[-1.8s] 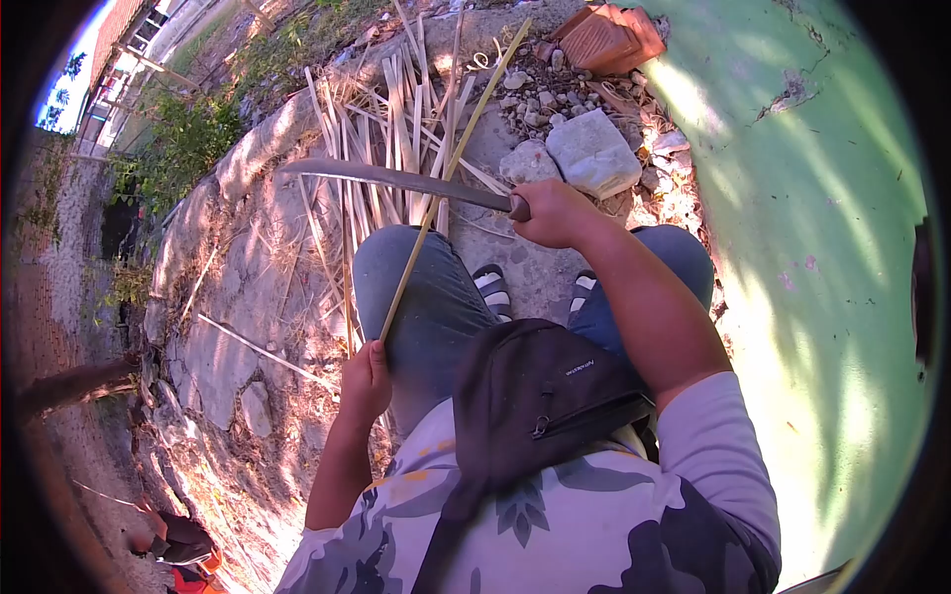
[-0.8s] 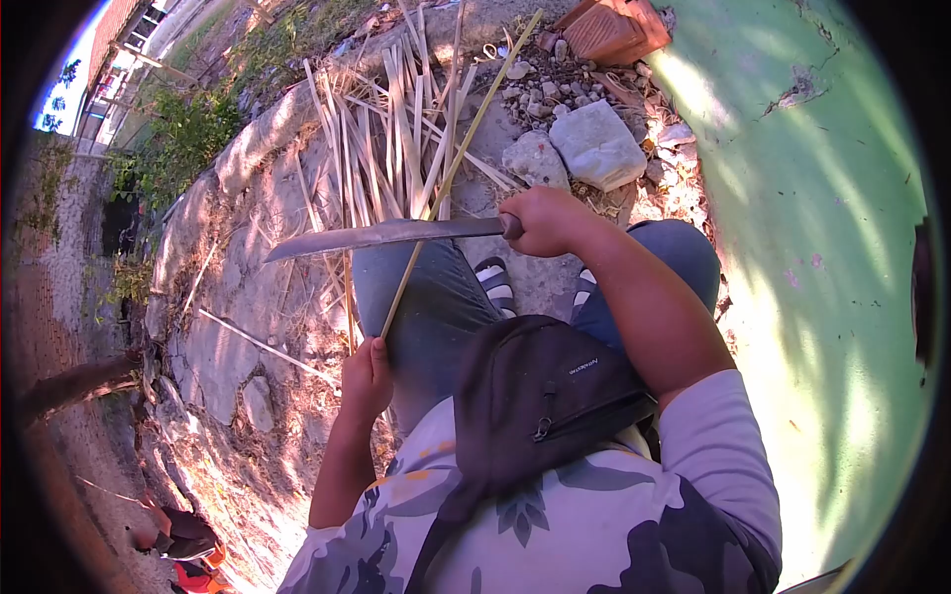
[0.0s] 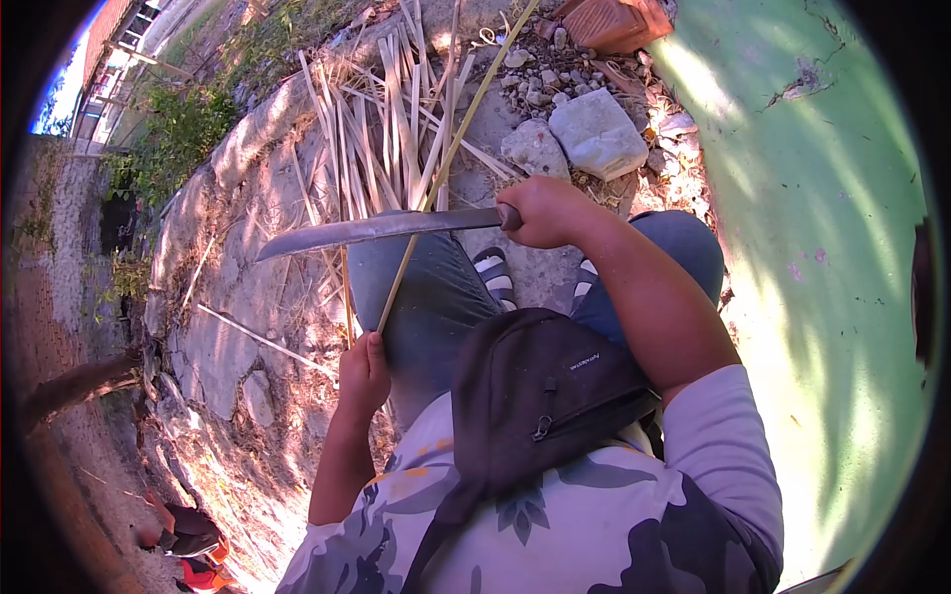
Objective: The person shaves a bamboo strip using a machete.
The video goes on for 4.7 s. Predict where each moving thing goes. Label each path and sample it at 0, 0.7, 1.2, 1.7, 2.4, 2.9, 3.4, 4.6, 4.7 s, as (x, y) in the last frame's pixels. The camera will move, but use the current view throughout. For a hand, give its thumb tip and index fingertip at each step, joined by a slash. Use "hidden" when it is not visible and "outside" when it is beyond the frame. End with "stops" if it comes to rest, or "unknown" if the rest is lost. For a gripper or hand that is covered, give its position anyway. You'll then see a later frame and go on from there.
machete: (392, 223) (391, 223) (396, 237) (397, 232) (397, 215) (404, 198) (411, 187) (438, 116) (411, 156)
right hand: (514, 232)/(515, 219) (513, 232)/(515, 219) (519, 231)/(513, 221) (522, 229)/(514, 224) (524, 226)/(515, 220) (526, 215)/(517, 210) (528, 211)/(521, 205) (532, 192)/(532, 182) (523, 213)/(522, 203)

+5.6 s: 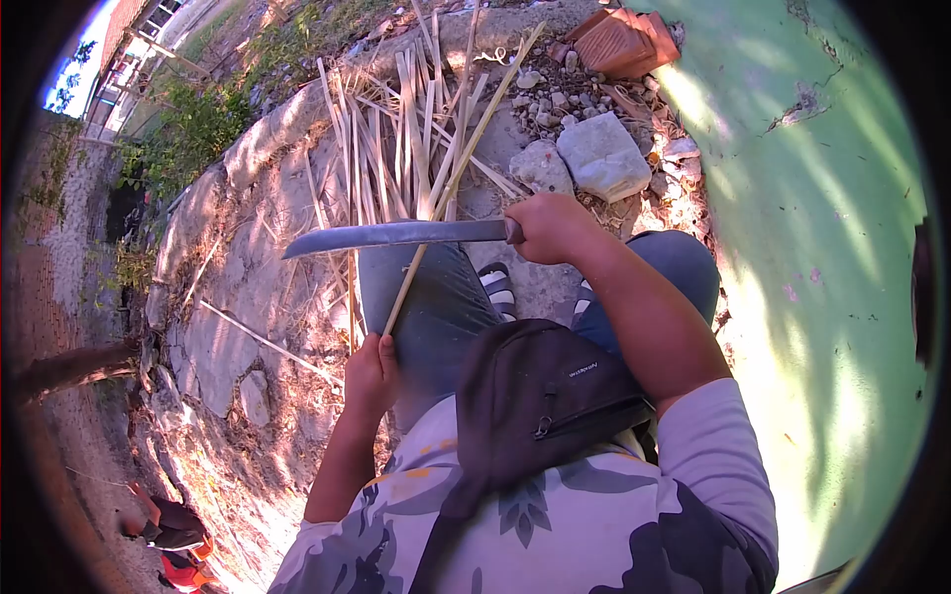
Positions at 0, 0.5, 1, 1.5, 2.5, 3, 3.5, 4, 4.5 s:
machete: (407, 232) (447, 126) (406, 238) (418, 190) (415, 189) (414, 189) (413, 190) (430, 163) (421, 183)
right hand: (526, 242)/(520, 234) (535, 209)/(534, 199) (525, 245)/(516, 237) (526, 230)/(529, 219) (521, 232)/(527, 220) (518, 233)/(529, 220) (520, 229)/(525, 217) (536, 220)/(526, 212) (534, 229)/(526, 223)

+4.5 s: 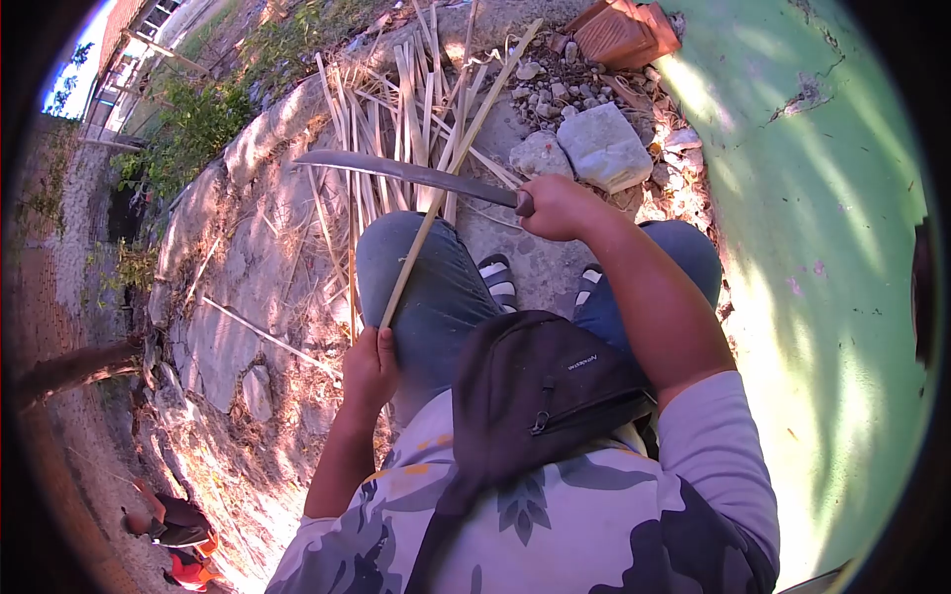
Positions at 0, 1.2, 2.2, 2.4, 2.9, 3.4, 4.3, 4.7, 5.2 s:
machete: (418, 174) (428, 151) (403, 223) (402, 223) (402, 224) (401, 226) (399, 227) (402, 229) (411, 210)
right hand: (532, 220)/(525, 214) (530, 214)/(532, 204) (518, 242)/(518, 232) (518, 243)/(518, 233) (518, 244)/(518, 234) (512, 245)/(520, 232) (515, 239)/(519, 228) (518, 229)/(517, 221) (527, 232)/(523, 227)

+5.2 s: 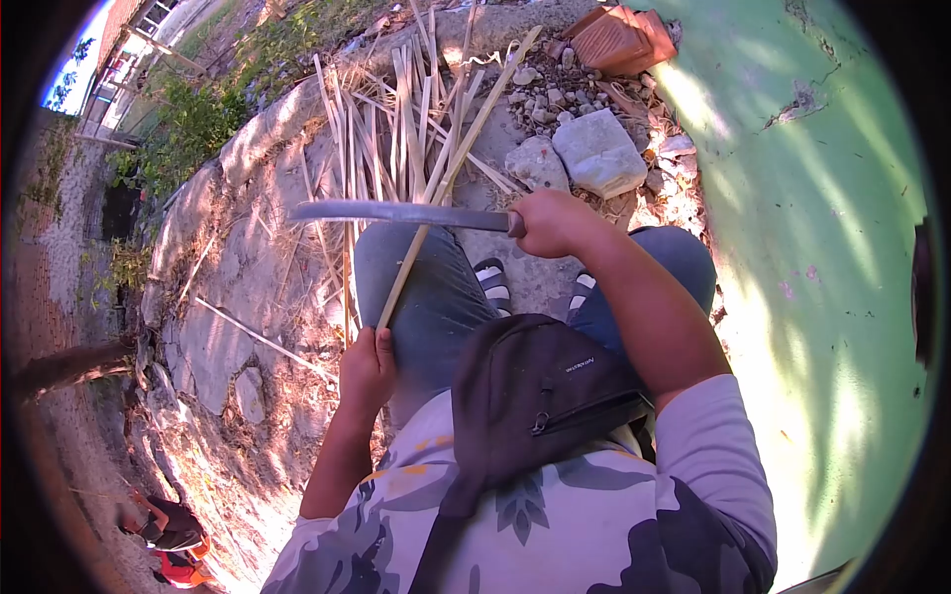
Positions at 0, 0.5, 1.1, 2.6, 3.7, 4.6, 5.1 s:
machete: (409, 212) (418, 192) (428, 201) (444, 155) (410, 210) (413, 212) (423, 191)
long bamboo strip: (450, 174) (451, 176) (474, 194) (475, 198) (479, 192) stops
right hand: (524, 236)/(519, 231) (531, 235)/(521, 231) (538, 242)/(533, 231) (535, 224)/(539, 215) (515, 248)/(523, 234) (520, 246)/(523, 231) (524, 233)/(529, 218)

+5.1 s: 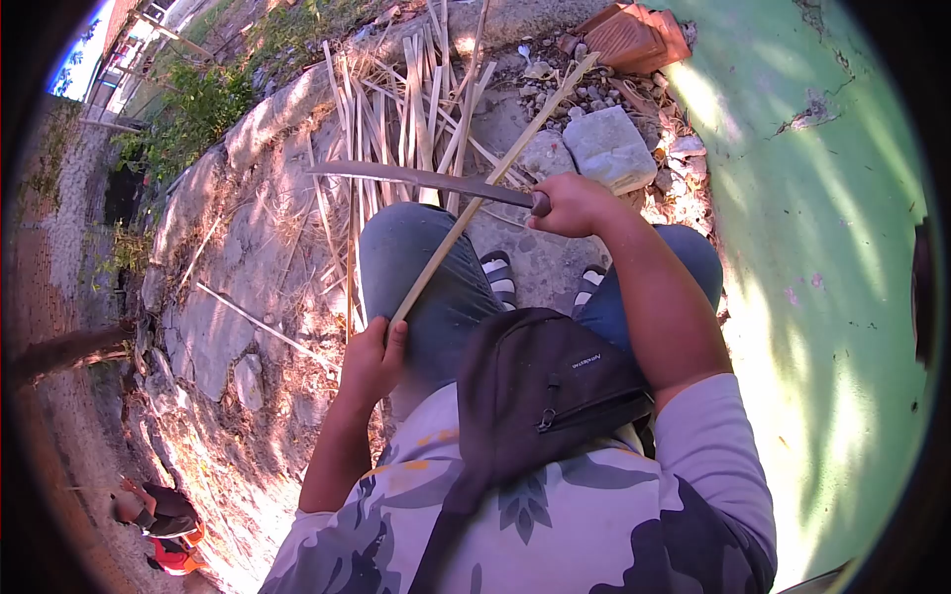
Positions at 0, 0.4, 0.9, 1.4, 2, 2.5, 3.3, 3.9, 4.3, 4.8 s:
machete: (434, 180) (441, 157) (446, 160) (420, 205) (413, 207) (410, 205) (432, 180) (430, 185) (443, 156) (461, 144)
right hand: (536, 227)/(540, 212) (545, 217)/(540, 206) (546, 216)/(541, 208) (539, 234)/(532, 225) (520, 240)/(530, 227) (518, 241)/(530, 227) (539, 231)/(537, 220) (537, 237)/(531, 226) (540, 221)/(534, 213) (545, 213)/(542, 209)

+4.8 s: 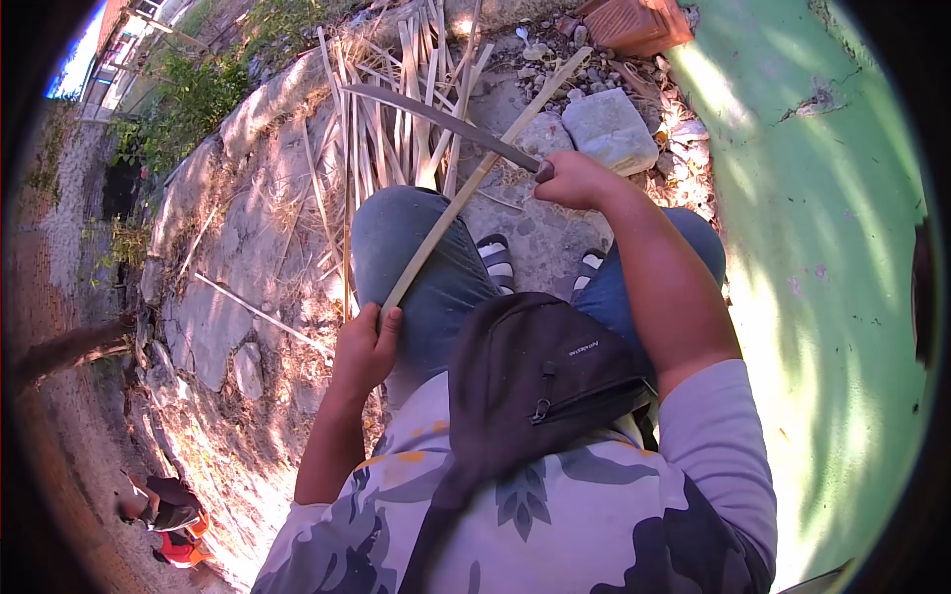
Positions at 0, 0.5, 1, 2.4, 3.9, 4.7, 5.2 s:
machete: (455, 125) (416, 185) (403, 209) (400, 207) (419, 171) (397, 233) (418, 154)
long bamboo strip: (480, 172) (477, 165) (480, 165) (479, 160) (472, 155) (474, 149) (462, 146)
right hand: (541, 196)/(539, 191) (534, 220)/(532, 210) (523, 235)/(520, 221) (519, 234)/(520, 219) (530, 227)/(530, 216) (523, 242)/(517, 233) (524, 220)/(526, 209)

